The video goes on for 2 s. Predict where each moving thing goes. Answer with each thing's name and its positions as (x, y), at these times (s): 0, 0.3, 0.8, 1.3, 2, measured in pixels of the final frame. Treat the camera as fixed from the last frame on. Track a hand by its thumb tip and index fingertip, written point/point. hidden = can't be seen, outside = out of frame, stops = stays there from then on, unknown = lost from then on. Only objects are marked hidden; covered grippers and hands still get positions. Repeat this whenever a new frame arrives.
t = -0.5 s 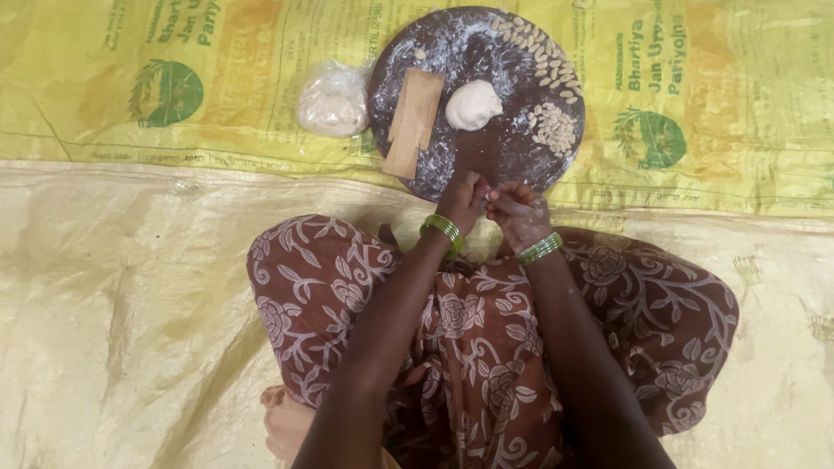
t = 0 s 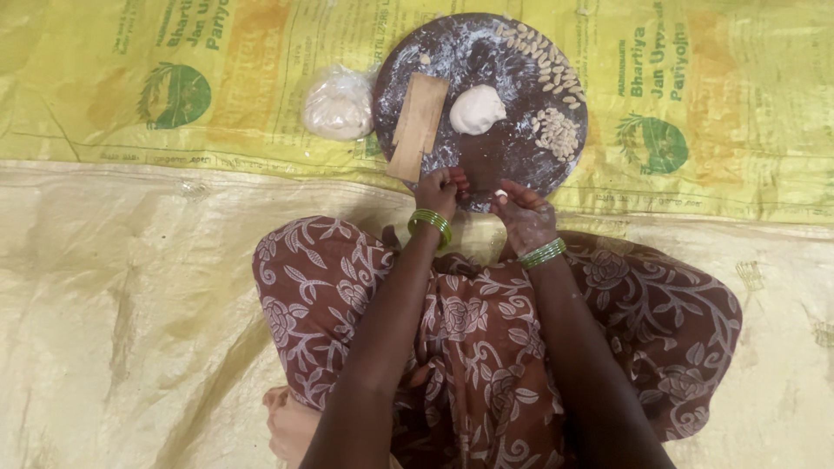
small white dough pellet: (500, 193) (510, 192) hidden hidden (492, 152)
right hand: (503, 199)/(504, 184) (519, 182)/(511, 192) (511, 187)/(510, 189) (517, 182)/(513, 184) (474, 200)/(467, 190)

